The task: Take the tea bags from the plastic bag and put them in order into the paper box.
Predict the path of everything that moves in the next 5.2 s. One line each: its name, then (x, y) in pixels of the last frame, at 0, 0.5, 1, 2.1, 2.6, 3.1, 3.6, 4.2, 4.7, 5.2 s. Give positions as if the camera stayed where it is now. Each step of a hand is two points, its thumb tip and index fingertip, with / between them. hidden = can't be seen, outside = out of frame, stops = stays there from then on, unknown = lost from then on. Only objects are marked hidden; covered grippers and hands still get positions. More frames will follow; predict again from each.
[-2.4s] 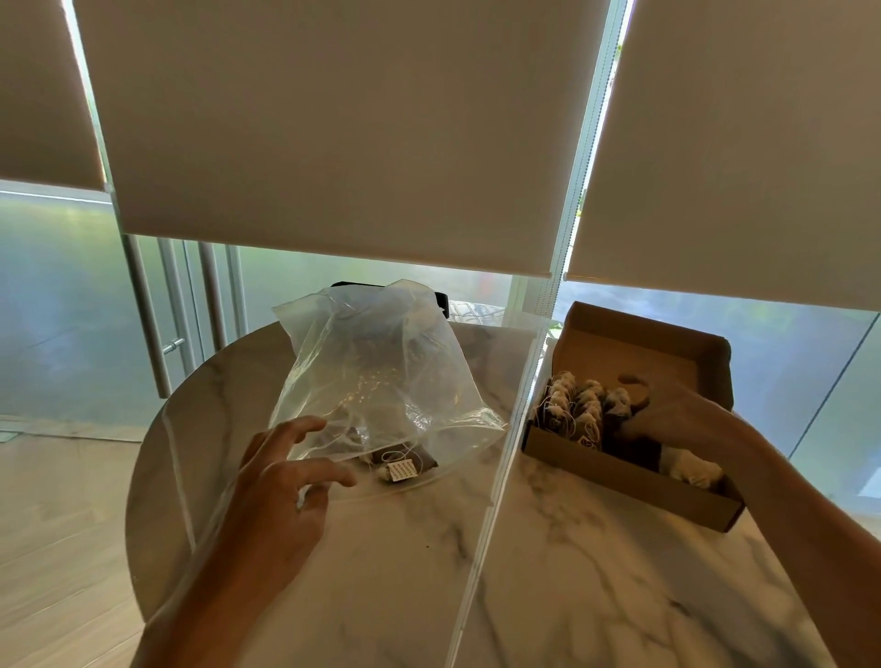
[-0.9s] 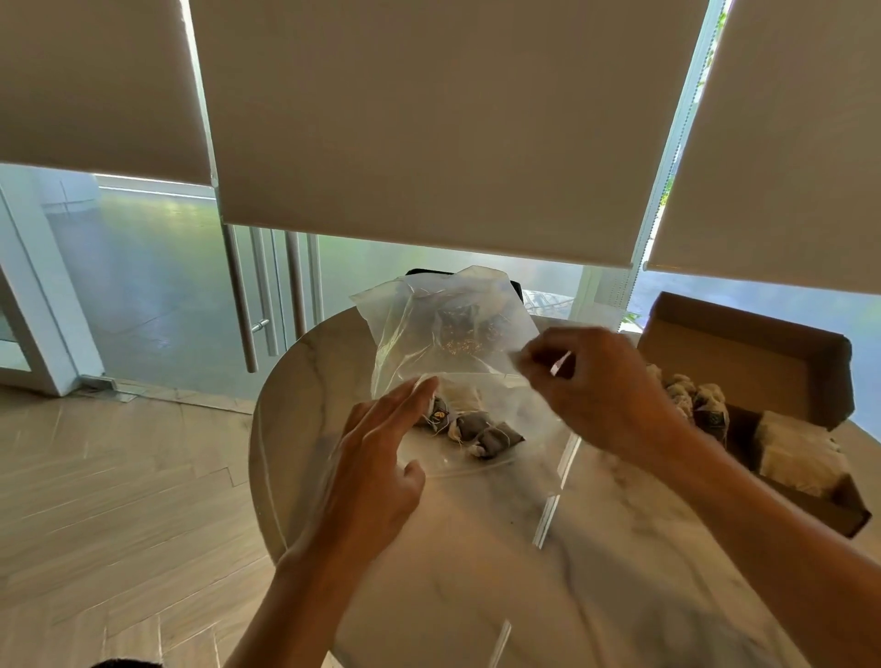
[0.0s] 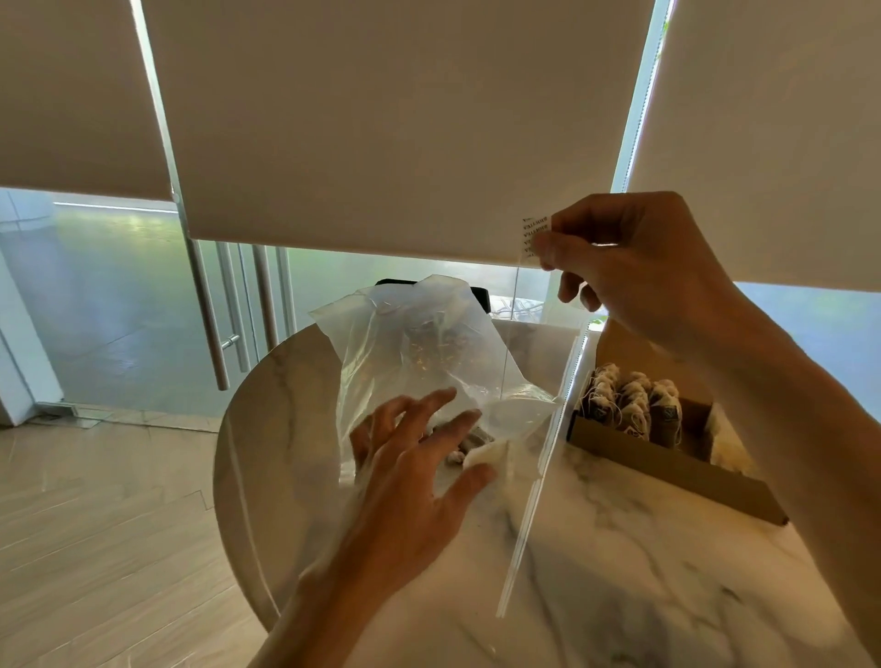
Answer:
clear plastic zip bag: (427, 369) (413, 374) (413, 374) (429, 370) (430, 369) (439, 365) (432, 364) (430, 367) (428, 369) (432, 346)
white tea bag: (486, 456) (583, 432) (669, 413) (731, 448) (738, 448) hidden hidden hidden hidden hidden
dark tea bag with string: (465, 448) (465, 448) (465, 448) (465, 448) (465, 448) (465, 448) (465, 448) (450, 436) (478, 428) (499, 410)
left hand: (496, 463)/(483, 415) (575, 402)/(582, 401) (610, 408)/(614, 401) (468, 427)/(497, 421) (470, 423)/(500, 421) (432, 452)/(451, 456) (397, 465)/(420, 450) (395, 481)/(416, 407) (446, 458)/(444, 424) (511, 376)/(514, 369)
right hand: (531, 235)/(528, 243) (635, 365)/(624, 350) (682, 405)/(682, 405) (740, 475)/(692, 437) (739, 469)/(699, 438) (690, 438)/(679, 401) (488, 447)/(481, 444) (456, 444)/(449, 440) (497, 394)/(482, 399) (478, 461)/(472, 446)

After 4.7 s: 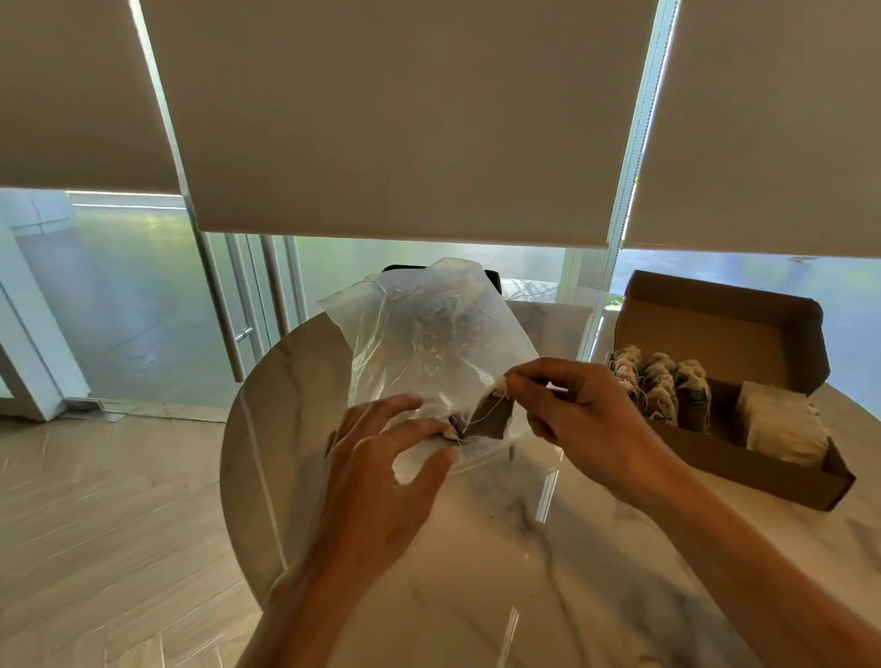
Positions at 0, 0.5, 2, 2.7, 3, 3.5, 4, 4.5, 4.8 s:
clear plastic zip bag: (434, 355) (436, 330) (436, 330) (450, 347) (452, 343) (448, 344) (448, 350) (446, 357) (446, 348)
dark tea bag with string: (489, 416) (513, 397) (533, 376) (728, 385) (702, 405) stops
left hand: (454, 448)/(451, 413) (521, 360)/(525, 352) (534, 342)/(536, 344) (502, 421)/(499, 414) (493, 409)/(500, 419) (495, 411)/(495, 416) (446, 445)/(463, 452) (375, 473)/(418, 421) (378, 466)/(408, 381)
right hand: (507, 380)/(491, 385) (488, 451)/(482, 435) (546, 374)/(541, 335) (724, 374)/(728, 360) (695, 405)/(697, 388) (695, 431)/(693, 384) (694, 406)/(710, 358) (552, 419)/(559, 393) (450, 449)/(452, 442)

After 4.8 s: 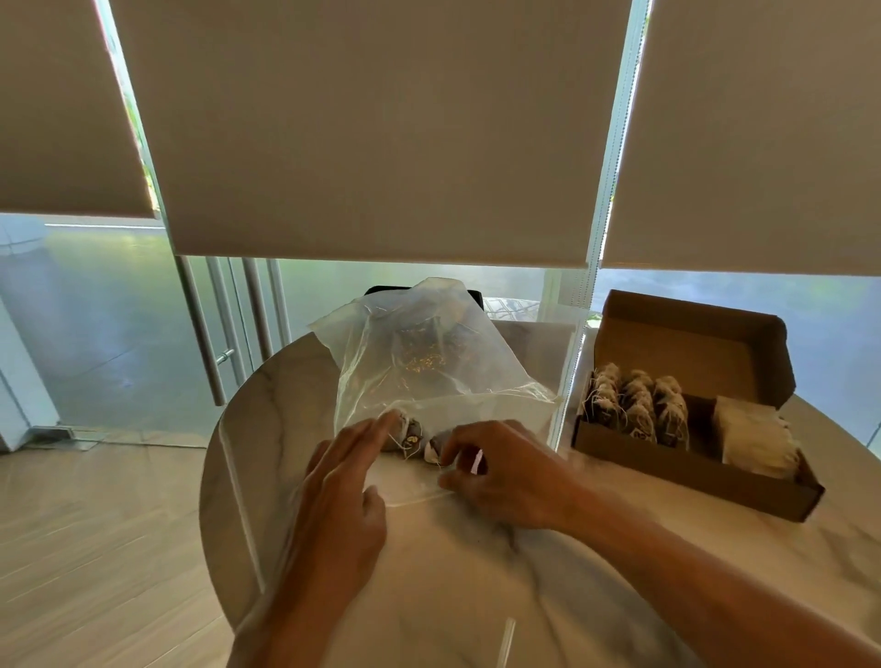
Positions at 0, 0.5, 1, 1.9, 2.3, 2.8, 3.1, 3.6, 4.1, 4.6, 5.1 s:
dark tea bag with string: (439, 448) (445, 449) (456, 486) (500, 430) (471, 398) (458, 418) (479, 443) (639, 379) (678, 427) (674, 421) (672, 429)
left hand: (364, 492)/(392, 405) (376, 485)/(389, 398) (396, 484)/(421, 424) (503, 398)/(504, 399) (458, 369)/(456, 375) (464, 379)/(460, 386) (489, 394)/(491, 398) (453, 439)/(472, 449) (439, 420)/(471, 415) (420, 465)/(443, 458) (375, 487)/(405, 462)
right hand: (435, 473)/(437, 465) (434, 451)/(443, 471) (459, 442)/(456, 454) (512, 410)/(511, 427) (569, 440)/(560, 450) (539, 427)/(534, 416) (485, 423)/(473, 384) (644, 367)/(650, 357) (668, 431)/(665, 419) (669, 427)/(671, 407) (516, 463)/(509, 450)

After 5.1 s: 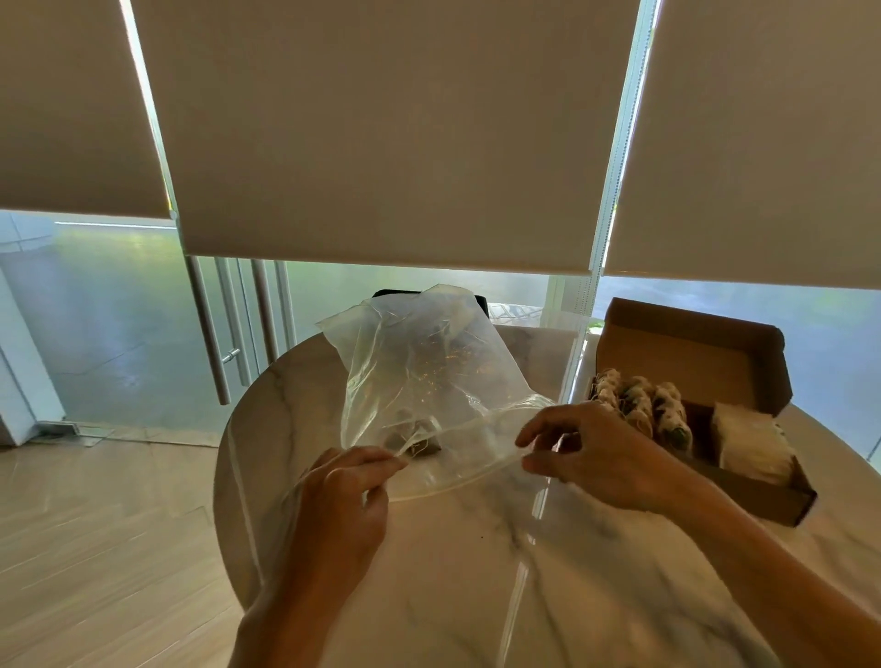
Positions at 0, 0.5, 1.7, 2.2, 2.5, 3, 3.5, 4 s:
clear plastic zip bag: (434, 383) (427, 371) (412, 374) (424, 377) stops
dark tea bag with string: (424, 445) (412, 439) (437, 477) (447, 468) (441, 456) (565, 433) (658, 424) (690, 433)
left hand: (383, 483)/(412, 459) (372, 479)/(385, 418) (427, 473)/(409, 416) (467, 479)/(458, 461) (461, 426)/(457, 425) (578, 393)/(577, 400) (660, 385)/(664, 393) (617, 431)/(619, 411)
right hand: (519, 462)/(513, 450) (410, 450)/(389, 430) (451, 396)/(447, 407) (503, 411)/(497, 417) (592, 460)/(579, 470) (578, 435)/(562, 396) (662, 402)/(657, 391) (697, 415)/(694, 404)

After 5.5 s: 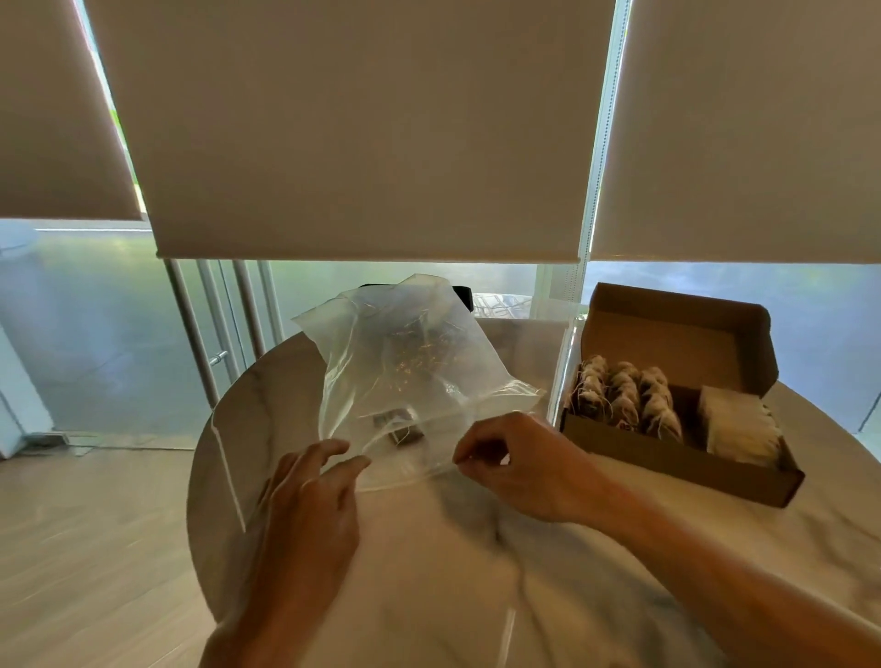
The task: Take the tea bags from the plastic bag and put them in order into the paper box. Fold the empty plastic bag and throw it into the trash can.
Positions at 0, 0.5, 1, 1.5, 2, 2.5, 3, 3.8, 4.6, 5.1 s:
clear plastic zip bag: (410, 375) (407, 368) (409, 367) (386, 370) (393, 373) (393, 373) (393, 373) (402, 357) (408, 360) (400, 357)
dark tea bag with string: (399, 427) (388, 426) (394, 439) (415, 477) (477, 486) (513, 457) (553, 430) (688, 359) (682, 385) (681, 395)
left hand: (344, 496)/(369, 468) (344, 486)/(352, 434) (345, 478)/(346, 423) (367, 471)/(368, 429) (483, 446)/(488, 445) (517, 425)/(523, 430) (548, 401)/(541, 360) (444, 418)/(468, 420) (441, 399)/(474, 385) (511, 397)/(520, 369)
right hand: (459, 459)/(445, 462) (401, 438)/(377, 426) (401, 427)/(390, 436) (404, 361)/(397, 374) (430, 334)/(425, 346) (592, 272)/(581, 254) (585, 376)/(565, 371) (692, 352)/(679, 333) (674, 373)/(668, 355) (502, 300)/(514, 311)

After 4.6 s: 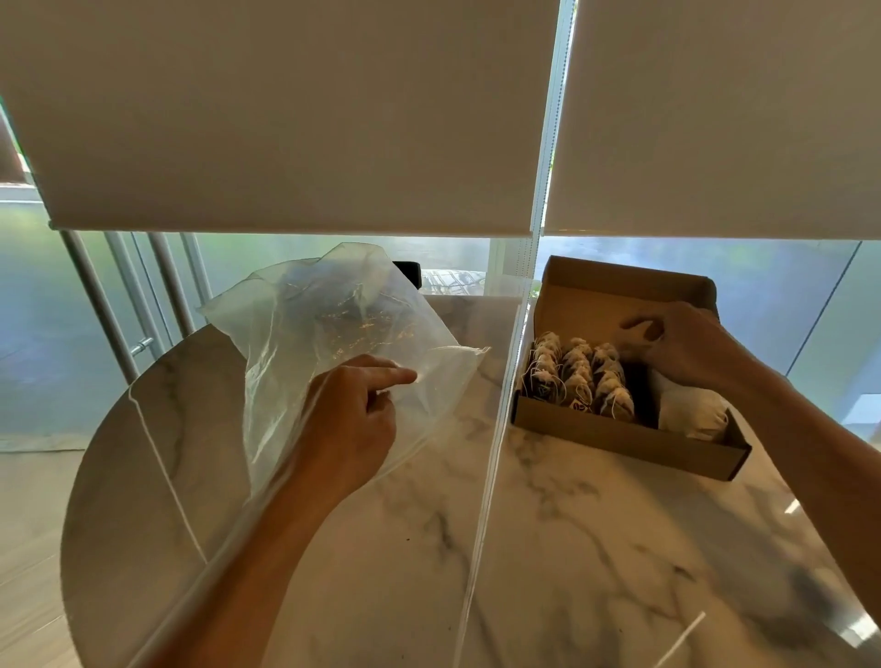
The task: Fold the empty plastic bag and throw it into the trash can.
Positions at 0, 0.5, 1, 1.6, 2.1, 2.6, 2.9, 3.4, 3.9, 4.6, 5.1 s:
clear plastic zip bag: (344, 344) (332, 341) (384, 389) (401, 389) (407, 380) (416, 386) (421, 376) (394, 362) (386, 365) (393, 374) (364, 368)
left hand: (380, 388)/(418, 370) (457, 383)/(467, 351) (219, 192)/(224, 201) (237, 224)/(250, 232) (212, 266)/(213, 271) (225, 296)/(244, 287) (270, 376)/(286, 344) (241, 343)/(246, 306) (242, 408)/(241, 314) (221, 450)/(246, 361) (210, 436)/(217, 358)
right hand: (626, 349)/(620, 330) (445, 273)/(461, 286) (516, 284)/(527, 255) (566, 261)/(550, 265) (514, 309)/(540, 259) (539, 306)/(524, 301) (542, 298)/(527, 286) (524, 306)/(516, 279) (519, 332)/(510, 304) (510, 378)/(506, 297) (519, 362)/(499, 316)

